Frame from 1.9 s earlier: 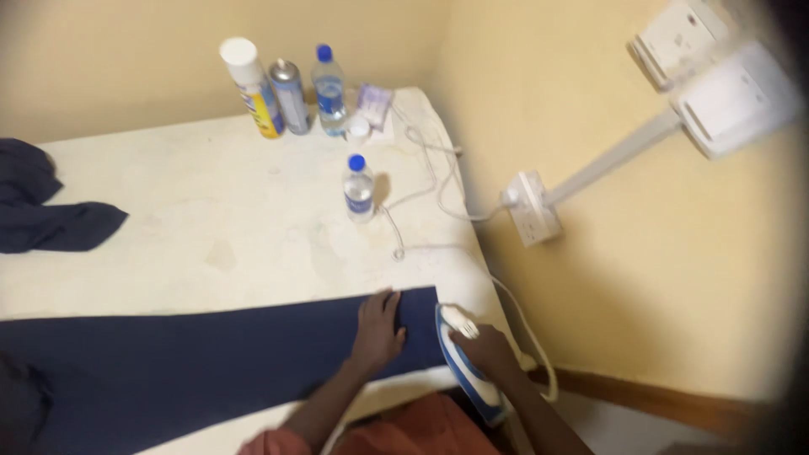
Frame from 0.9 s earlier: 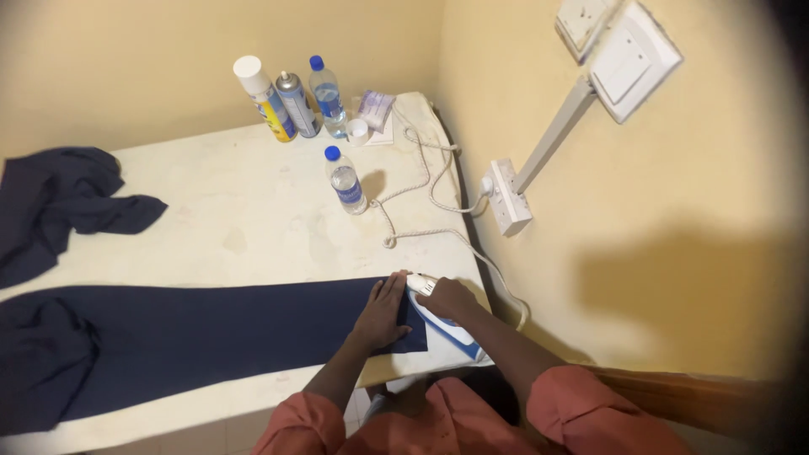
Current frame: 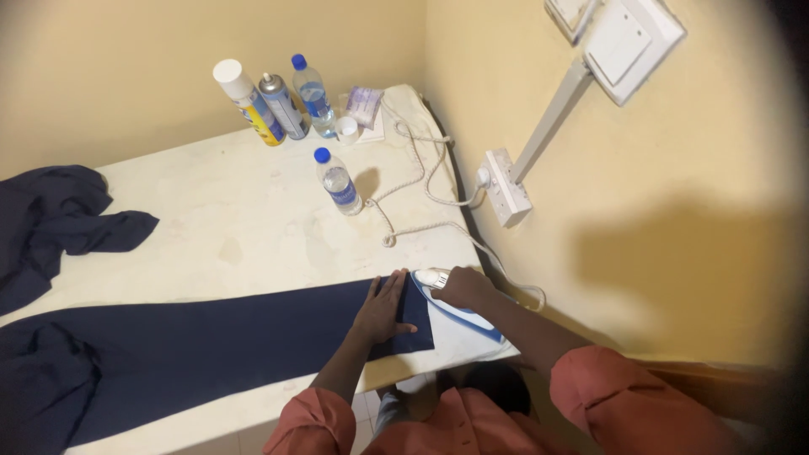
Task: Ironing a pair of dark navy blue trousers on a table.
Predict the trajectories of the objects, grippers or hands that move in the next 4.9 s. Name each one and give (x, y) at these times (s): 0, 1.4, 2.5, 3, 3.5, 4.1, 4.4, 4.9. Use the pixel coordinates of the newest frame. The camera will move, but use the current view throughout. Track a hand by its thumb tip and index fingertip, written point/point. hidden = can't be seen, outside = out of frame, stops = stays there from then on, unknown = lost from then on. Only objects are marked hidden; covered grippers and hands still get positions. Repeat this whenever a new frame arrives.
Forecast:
blue and white iron: (455, 302) (434, 307) (412, 342) (423, 339) (431, 324) (452, 318) (473, 325) (456, 339)
left hand: (415, 332)/(401, 269) (411, 321)/(394, 256) (337, 355)/(336, 348) (336, 348)/(343, 346) (362, 327)/(374, 322) (357, 324)/(365, 319) (342, 328)/(350, 327) (261, 361)/(276, 355)
right hand: (434, 296)/(454, 287) (410, 291)/(432, 288) (384, 347)/(406, 333) (398, 345)/(423, 324) (410, 328)/(427, 313) (431, 322)/(451, 303) (453, 327)/(480, 313) (434, 345)/(456, 338)

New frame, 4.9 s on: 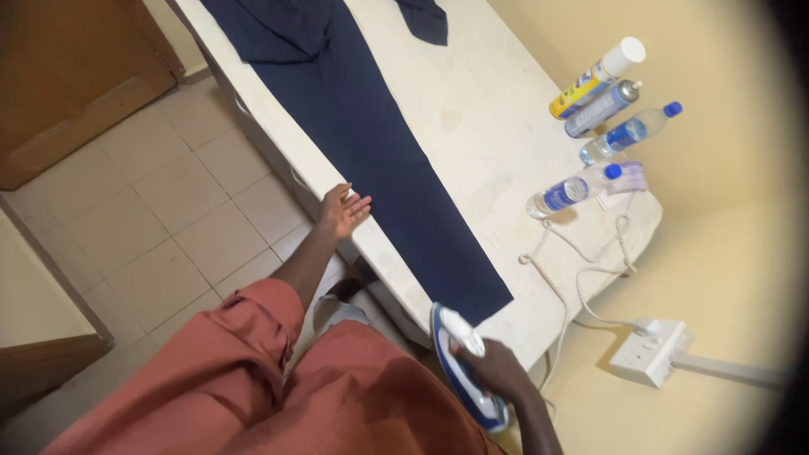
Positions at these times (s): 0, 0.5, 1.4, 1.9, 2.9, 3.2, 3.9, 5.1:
blue and white iron: (468, 364) (411, 256) (440, 306) (433, 292) (360, 180) (337, 159) (326, 144) (316, 157)
left hand: (348, 183)/(349, 192) (309, 131)/(302, 128) (326, 86)/(303, 55) (300, 110)/(299, 114) (256, 70)/(250, 76) (280, 103)/(277, 110) (285, 121)/(285, 132) (290, 100)/(284, 63)
right hand: (456, 346)/(463, 362) (400, 236)/(420, 256) (429, 294)/(444, 316) (426, 275)/(439, 293) (347, 160)/(361, 187) (325, 140)/(338, 165) (313, 125)/(328, 149) (298, 148)/(322, 173)

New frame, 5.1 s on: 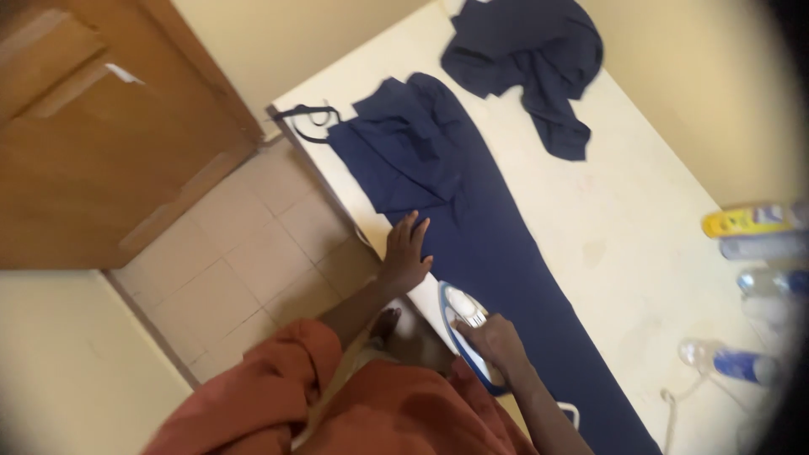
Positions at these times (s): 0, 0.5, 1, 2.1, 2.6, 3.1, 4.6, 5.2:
blue and white iron: (474, 335) (458, 295) (454, 302) (457, 319) (453, 312) (434, 274) (408, 233) (413, 234)
dark navy blue trousers: (487, 250) (487, 250) (487, 250) (487, 250) (487, 250) (487, 250) (479, 231) (481, 224)
left hand: (434, 261)/(427, 222) (383, 237)/(383, 234) (409, 240)/(424, 225) (410, 271)/(428, 233) (393, 268)/(411, 230) (368, 265)/(378, 223) (359, 158)/(370, 152) (338, 151)/(320, 127)
right hand: (456, 328)/(480, 349) (440, 280)/(460, 298) (436, 298)/(456, 309) (438, 319)/(451, 326) (435, 312)/(455, 308) (420, 267)/(439, 282) (392, 225)/(420, 231) (388, 225)/(414, 231)

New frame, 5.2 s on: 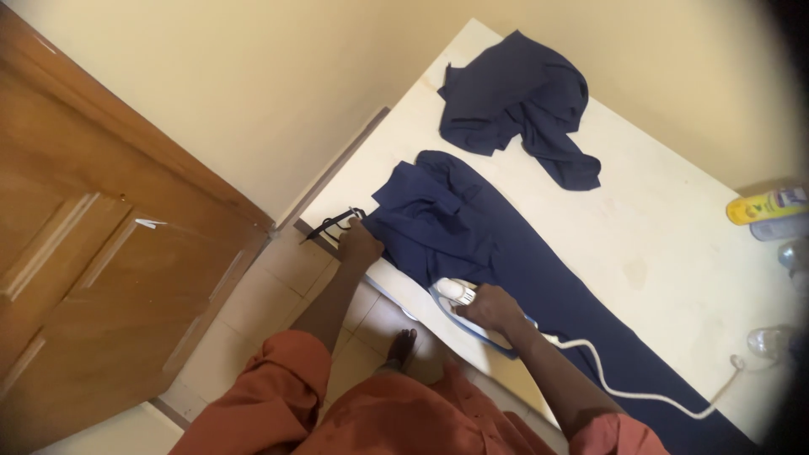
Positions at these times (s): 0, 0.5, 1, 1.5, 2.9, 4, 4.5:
blue and white iron: (477, 313) (452, 305) (456, 309) (509, 353) (595, 416) (620, 438) outside
dark navy blue trousers: (528, 278) (522, 274) (518, 300) stops
left hand: (377, 243)/(354, 225) (370, 239)/(362, 230) (371, 240)/(352, 222) (440, 326)/(449, 309) (515, 326)/(481, 303) (573, 394)/(554, 363) (551, 416)/(544, 387)
right hand: (452, 312)/(474, 308) (434, 306)/(454, 304) (436, 305)/(461, 303) (494, 356)/(515, 354) (582, 410)/(601, 419) (608, 429)/(612, 421) outside/(627, 436)

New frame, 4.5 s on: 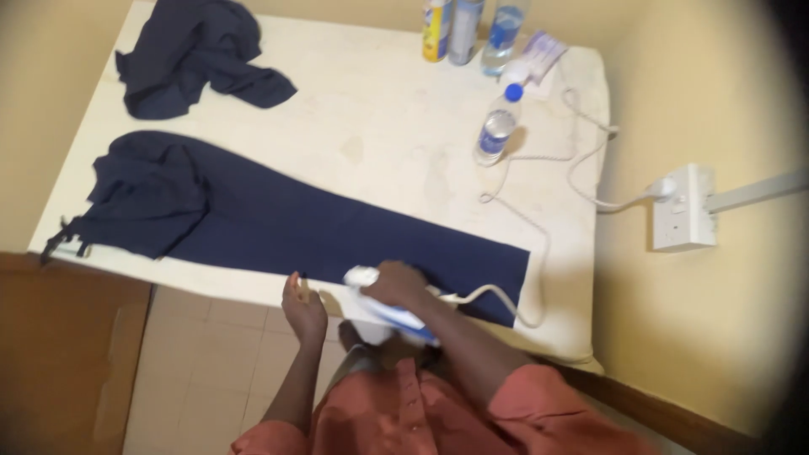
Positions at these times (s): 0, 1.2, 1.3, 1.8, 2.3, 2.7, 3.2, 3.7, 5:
blue and white iron: (389, 303) (358, 279) (363, 287) (368, 288) (406, 303) (431, 304) (465, 338) (501, 336) (519, 313)
left hand: (314, 296)/(298, 275) (295, 244)/(260, 228) (300, 247)/(264, 228) (303, 246)/(267, 225) (314, 244)/(281, 239) (328, 245)/(287, 240) (326, 281)/(297, 279) (448, 307)/(448, 281) (488, 286)/(508, 246)
right hand: (360, 294)/(378, 278) (341, 282)/(364, 277) (344, 283)/(368, 275) (350, 292)/(366, 285) (386, 311)/(397, 300) (414, 317)/(424, 310) (447, 343)/(454, 333) (486, 334)/(499, 326) (516, 289)/(525, 304)

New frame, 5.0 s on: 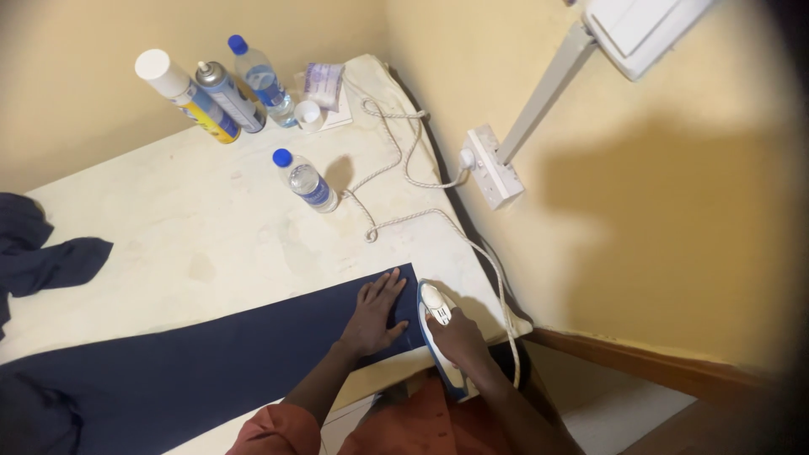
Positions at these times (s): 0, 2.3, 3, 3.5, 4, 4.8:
blue and white iron: (444, 335) (422, 338) (445, 310) (446, 321) (498, 329) (483, 320)
left hand: (404, 325)/(403, 280) (322, 453)/(323, 434) unknown
right hand: (428, 316)/(449, 320) (403, 310)/(417, 319) (422, 274)/(443, 293) (422, 301)/(447, 303) (473, 311)/(493, 316) (465, 305)/(482, 318)

